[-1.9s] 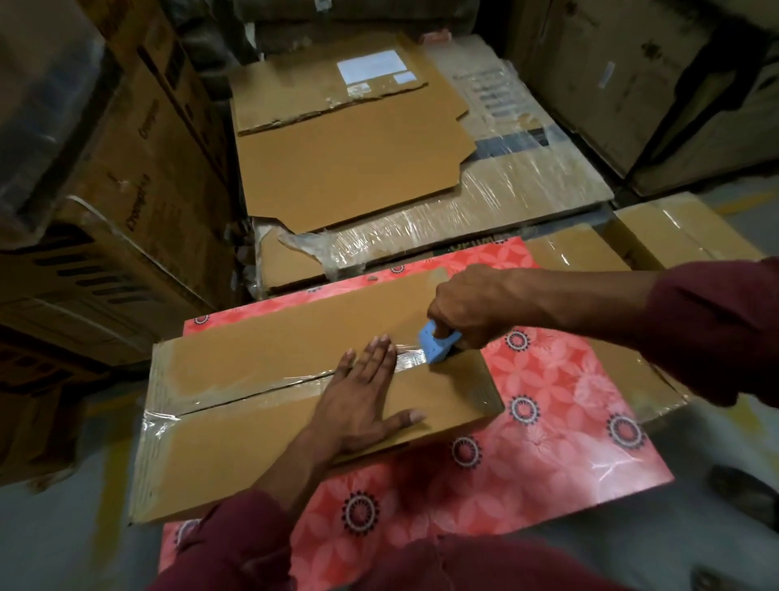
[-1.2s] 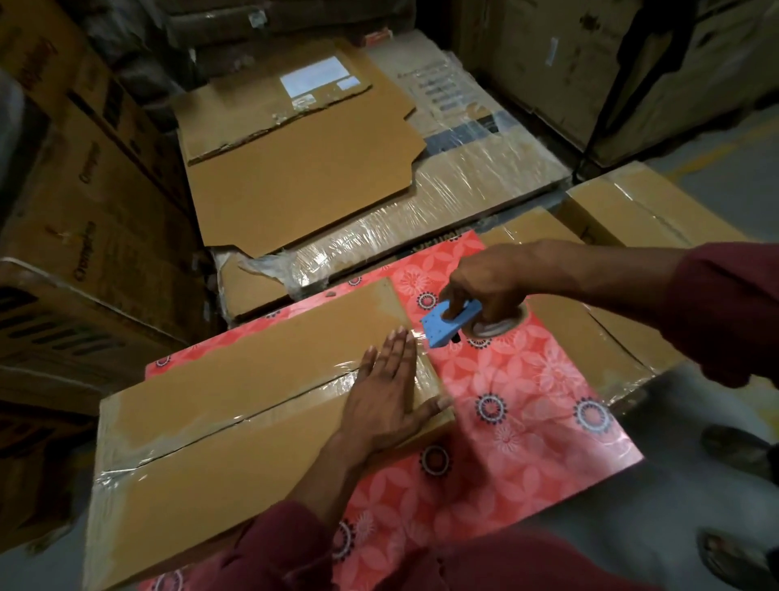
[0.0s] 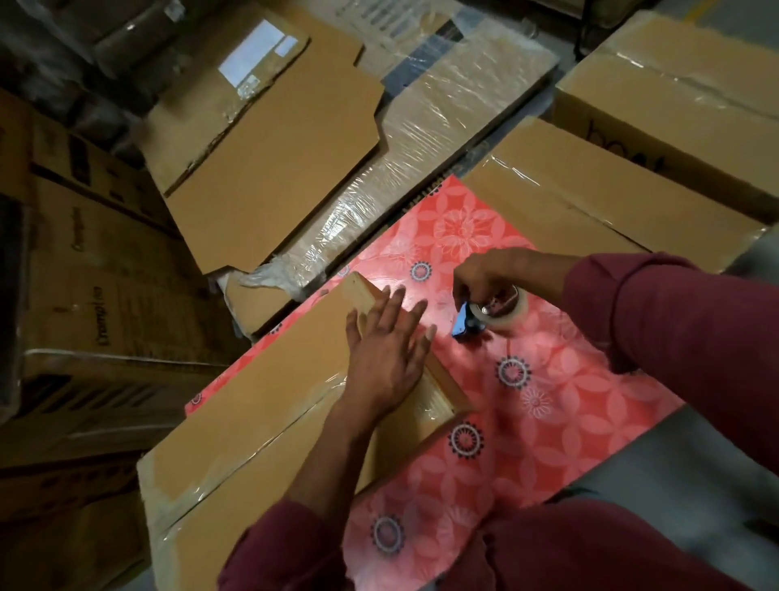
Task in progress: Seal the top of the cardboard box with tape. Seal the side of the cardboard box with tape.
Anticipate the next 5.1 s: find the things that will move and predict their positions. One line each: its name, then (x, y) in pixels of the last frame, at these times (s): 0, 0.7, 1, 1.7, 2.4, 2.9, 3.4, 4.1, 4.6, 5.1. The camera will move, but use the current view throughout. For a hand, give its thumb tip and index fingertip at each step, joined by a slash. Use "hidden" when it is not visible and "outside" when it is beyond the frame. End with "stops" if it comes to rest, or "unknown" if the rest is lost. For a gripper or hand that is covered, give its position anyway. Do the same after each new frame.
long brown cardboard box: (298, 420) (284, 446) (278, 452) (301, 332) (304, 317) (299, 328) stops
blue tape dispenser with clear tape roll: (489, 312) (476, 315) (476, 315) (476, 315) (488, 313) (485, 360) (393, 473) (246, 525) (311, 458) (317, 456)
left hand: (427, 332)/(420, 301) (420, 410)/(395, 380) (404, 447)/(309, 465) (308, 384)/(277, 368) (321, 376)/(302, 357) (453, 446)/(451, 433) (325, 477)/(371, 467) (262, 492)/(267, 497) (263, 485)/(272, 497) (288, 468)/(302, 485)
right hand: (480, 308)/(463, 312) (439, 404)/(430, 389) (348, 290)/(353, 261) (389, 349)/(421, 326) (489, 300)/(476, 298) (502, 338)/(476, 321) (416, 447)/(384, 428) (287, 524)/(260, 467) (355, 453)/(310, 414) (356, 452)/(309, 410)

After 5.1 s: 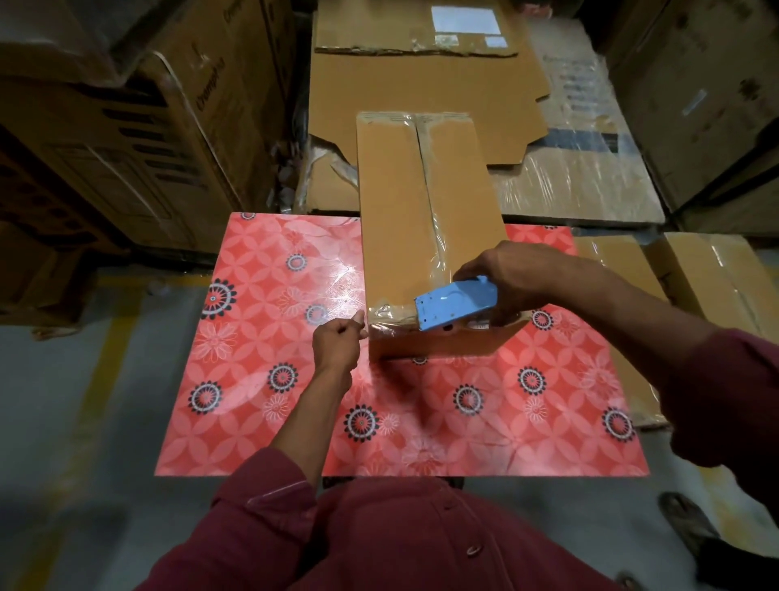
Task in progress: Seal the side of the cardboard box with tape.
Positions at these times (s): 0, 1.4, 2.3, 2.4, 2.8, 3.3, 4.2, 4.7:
long brown cardboard box: (435, 225) (430, 225) hidden hidden hidden (439, 227) (426, 233) (419, 230)
blue tape dispenser with clear tape roll: (460, 307) (458, 317) hidden hidden hidden (571, 359) (551, 342) (551, 342)
left hand: (359, 313)/(364, 332) (413, 361)/(403, 304) unknown
right hand: (484, 326)/(453, 279) (467, 320)/(448, 297) unknown

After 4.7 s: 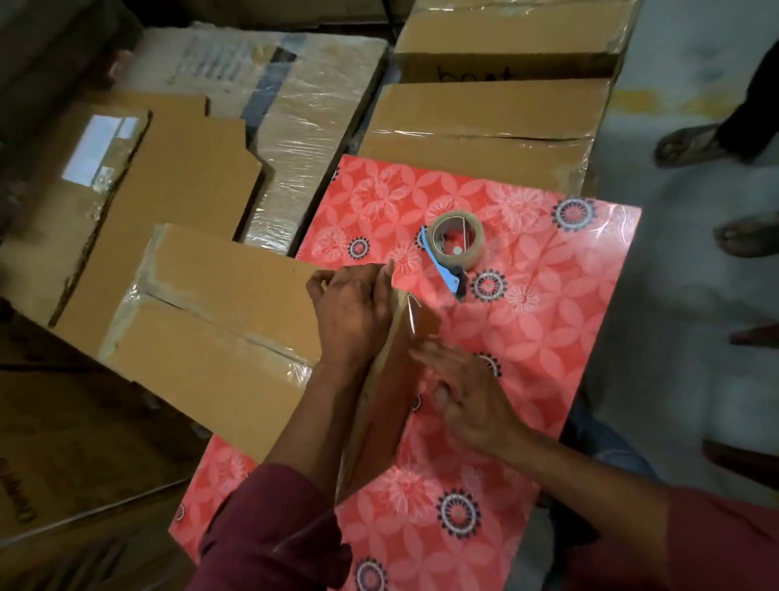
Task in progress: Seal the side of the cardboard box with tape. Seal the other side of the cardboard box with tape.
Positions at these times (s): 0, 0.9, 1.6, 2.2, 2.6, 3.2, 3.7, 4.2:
long brown cardboard box: (262, 347) (261, 352) (253, 375) (246, 375) (244, 368) (242, 378) (233, 392) (232, 452)
left hand: (384, 265)/(383, 287) (371, 265)/(373, 283) (332, 506)/(297, 445) (346, 507)/(303, 449) (342, 486)/(305, 448) (360, 519)/(310, 458) (255, 500)/(269, 443) (225, 552)/(222, 545)
right hand: (439, 379)/(412, 343) (387, 347)/(380, 266) (359, 425)/(333, 351) (357, 453)/(314, 417) (371, 479)/(319, 419) (356, 484)/(319, 414) (346, 431)/(319, 367) (350, 431)/(375, 407)

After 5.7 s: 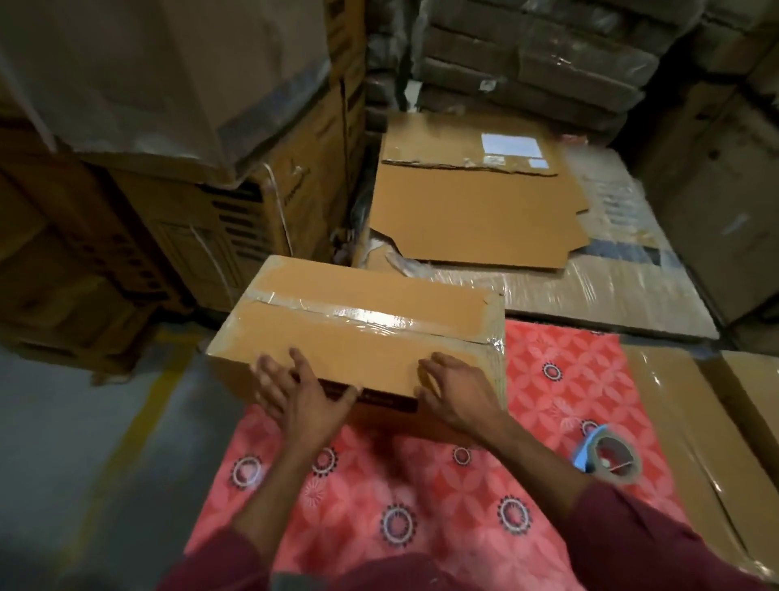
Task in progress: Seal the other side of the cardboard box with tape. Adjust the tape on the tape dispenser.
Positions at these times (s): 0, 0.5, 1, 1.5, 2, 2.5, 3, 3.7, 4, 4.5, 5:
long brown cardboard box: (365, 335) (396, 328) (393, 338) (434, 338) (437, 331) stops
blue tape dispenser with clear tape roll: (607, 457) (607, 457) (607, 457) (607, 457) (597, 463) (591, 426) (514, 385) (409, 396) (417, 408) (430, 403) (425, 401)
left hand: (359, 381)/(292, 345) (375, 347)/(340, 337) (376, 400)/(348, 399) (384, 367)/(363, 363) (502, 377)/(490, 354) (548, 415)/(551, 416) (443, 349)/(486, 379) (349, 352)/(402, 378) (332, 335)/(394, 368) (379, 370)/(385, 361) (386, 385)/(372, 362)
right hand: (419, 390)/(421, 363) (387, 418)/(398, 393) (480, 359)/(489, 366) (509, 389)/(505, 393) (603, 447)/(577, 429) (610, 424)/(602, 407) (523, 392)/(532, 363) (403, 418)/(409, 359) (423, 406)/(410, 367) (431, 405)/(417, 371) (428, 391)/(417, 355)

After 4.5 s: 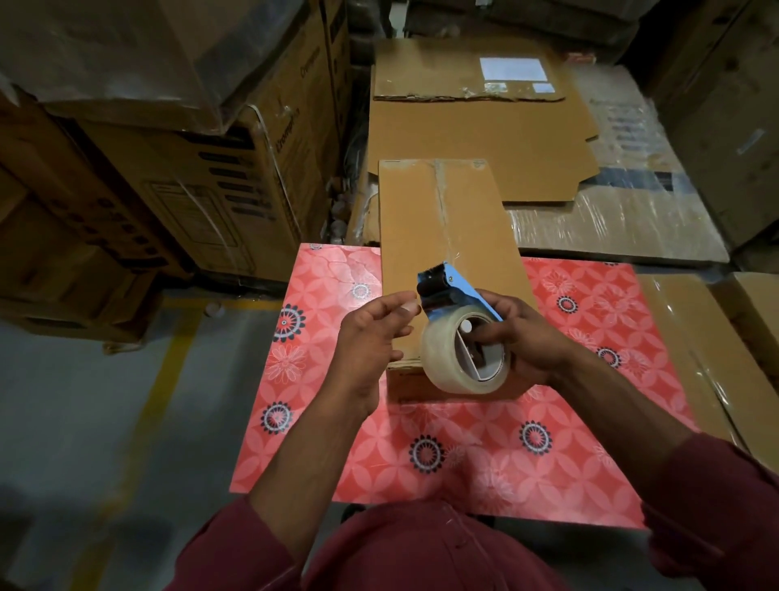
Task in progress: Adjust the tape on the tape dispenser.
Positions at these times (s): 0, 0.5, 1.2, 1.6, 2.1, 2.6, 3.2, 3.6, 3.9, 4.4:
blue tape dispenser with clear tape roll: (463, 336) (458, 335) (458, 334) (470, 341) (484, 359) (491, 357) (503, 338) (488, 330) (489, 333) (504, 338)
left hand: (411, 306)/(415, 298) (419, 321)/(401, 300) (415, 314)/(402, 271) (420, 318)/(436, 304) (433, 335)/(438, 337) (434, 324)/(436, 334) (424, 316)/(420, 301) (448, 322)/(439, 329) (441, 325)/(435, 326) (455, 328)/(447, 330)
right hand: (464, 338)/(445, 307) (460, 325)/(447, 289) (462, 338)/(441, 319) (471, 339)/(456, 332) (480, 361)/(464, 356) (487, 353)/(478, 356) (503, 333)/(492, 337) (488, 328)/(476, 329) (489, 333)/(475, 332) (502, 335)/(489, 334)

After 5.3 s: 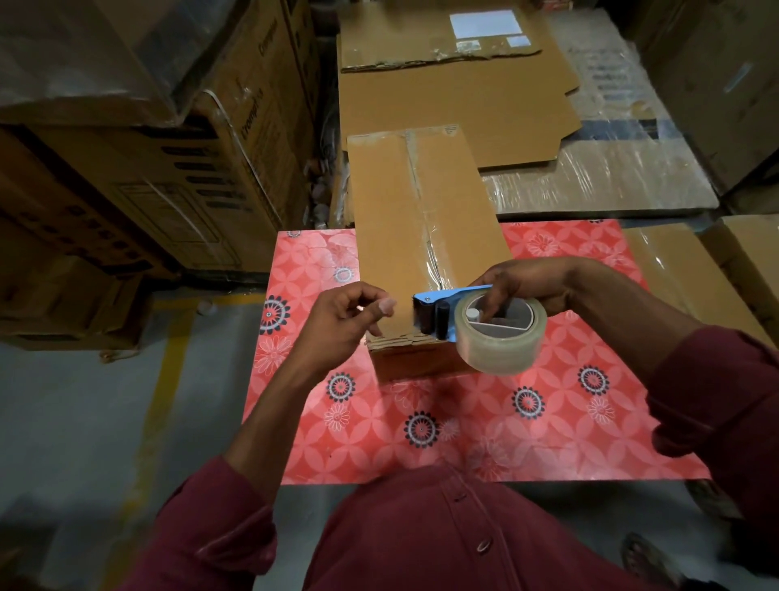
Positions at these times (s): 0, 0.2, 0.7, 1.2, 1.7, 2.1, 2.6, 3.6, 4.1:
blue tape dispenser with clear tape roll: (489, 327) (489, 320) (460, 316) (418, 315) (514, 297) (499, 281) (473, 275) (470, 252) (472, 244)
left hand: (388, 302)/(386, 309) (375, 321)/(389, 343) (366, 295)/(415, 322) (372, 331)/(382, 319) (272, 351)/(276, 349) (364, 325)/(369, 343) (394, 375)/(386, 368) (377, 224)/(346, 272) (372, 207)/(351, 223)
right hand: (484, 328)/(474, 328) (490, 318)/(472, 315) (460, 315)/(429, 276) (414, 326)/(396, 266) (518, 315)/(498, 263) (502, 307)/(483, 257) (481, 258)/(452, 249) (484, 213)/(433, 239) (483, 203)/(442, 235)

